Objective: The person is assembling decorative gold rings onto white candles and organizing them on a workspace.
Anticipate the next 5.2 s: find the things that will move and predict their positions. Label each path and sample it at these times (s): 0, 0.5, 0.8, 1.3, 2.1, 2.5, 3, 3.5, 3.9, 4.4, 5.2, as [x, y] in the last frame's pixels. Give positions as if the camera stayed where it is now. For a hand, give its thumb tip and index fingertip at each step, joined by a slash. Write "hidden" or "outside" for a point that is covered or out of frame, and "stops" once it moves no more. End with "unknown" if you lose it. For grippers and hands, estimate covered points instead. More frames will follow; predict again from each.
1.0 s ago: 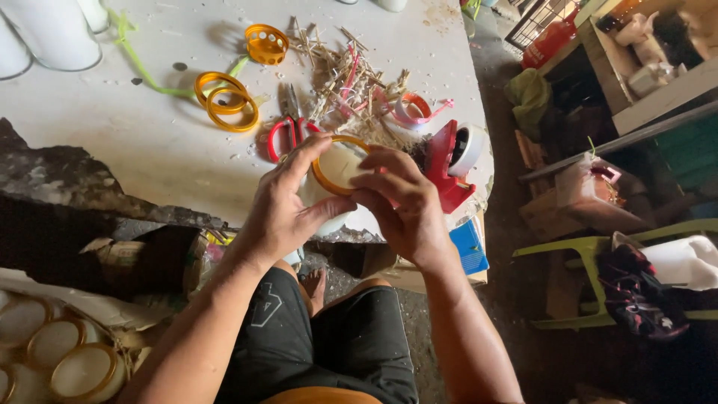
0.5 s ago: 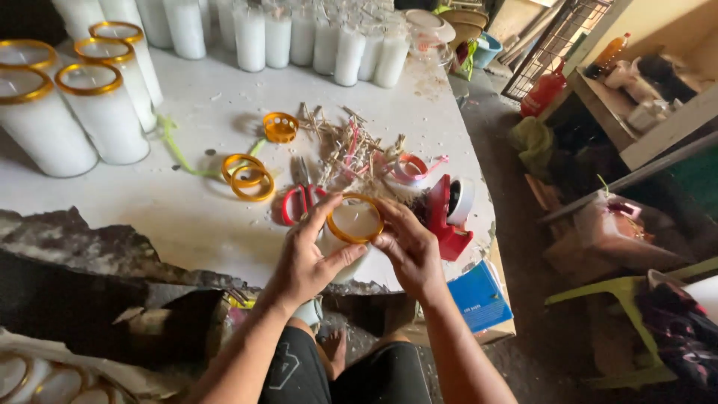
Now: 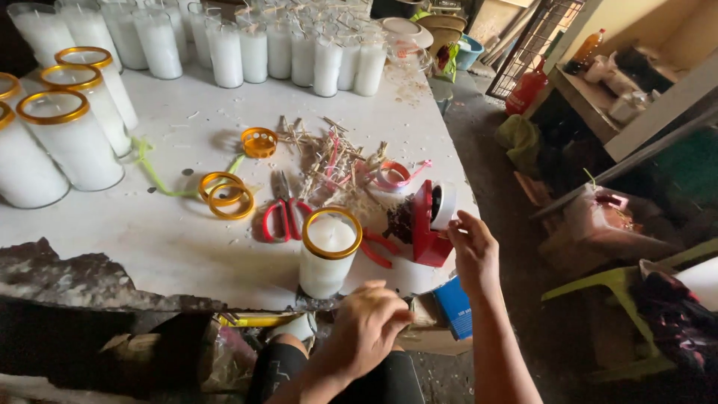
strip of clear tape: hidden hidden hidden hidden [378, 271] [378, 270] [389, 253] hidden hidden hidden hidden
left hand: [409, 313]/[409, 315] [431, 240]/[446, 258] [428, 235]/[450, 258] [442, 252]/[448, 263] [283, 246]/[291, 247] [302, 211]/[296, 206] [358, 262]/[351, 202] [334, 274]/[337, 205] [342, 275]/[351, 208] [326, 299]/[340, 179] [328, 275]/[332, 203]
right hand: [453, 227]/[456, 214] [470, 273]/[493, 267] [467, 385]/[505, 376] [436, 385]/[456, 382] [418, 290]/[421, 280] [416, 293]/[419, 282] [409, 254]/[412, 259] [349, 253]/[344, 236] [370, 269]/[379, 278] [351, 260]/[350, 202] [353, 222]/[343, 216]

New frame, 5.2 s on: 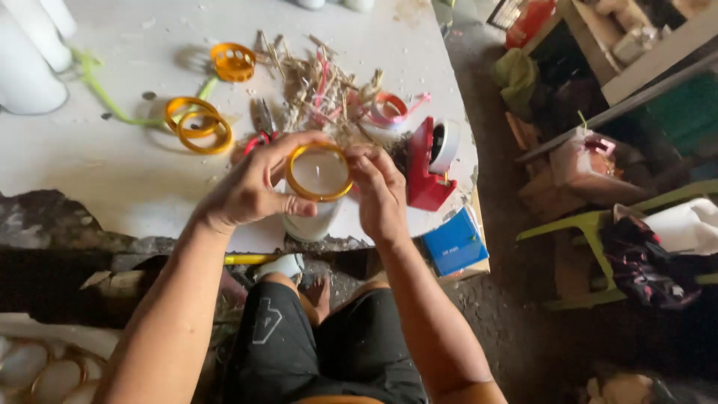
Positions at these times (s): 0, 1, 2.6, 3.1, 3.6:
white glass candle with gold ring: [314, 193] [48, 160] hidden hidden hidden
plain white glass candle: hidden outside hidden hidden [296, 119]
left hand: [324, 222]/[329, 142] [105, 171]/[21, 157] unknown
right hand: [353, 164]/[340, 157] [310, 185]/[306, 178] unknown

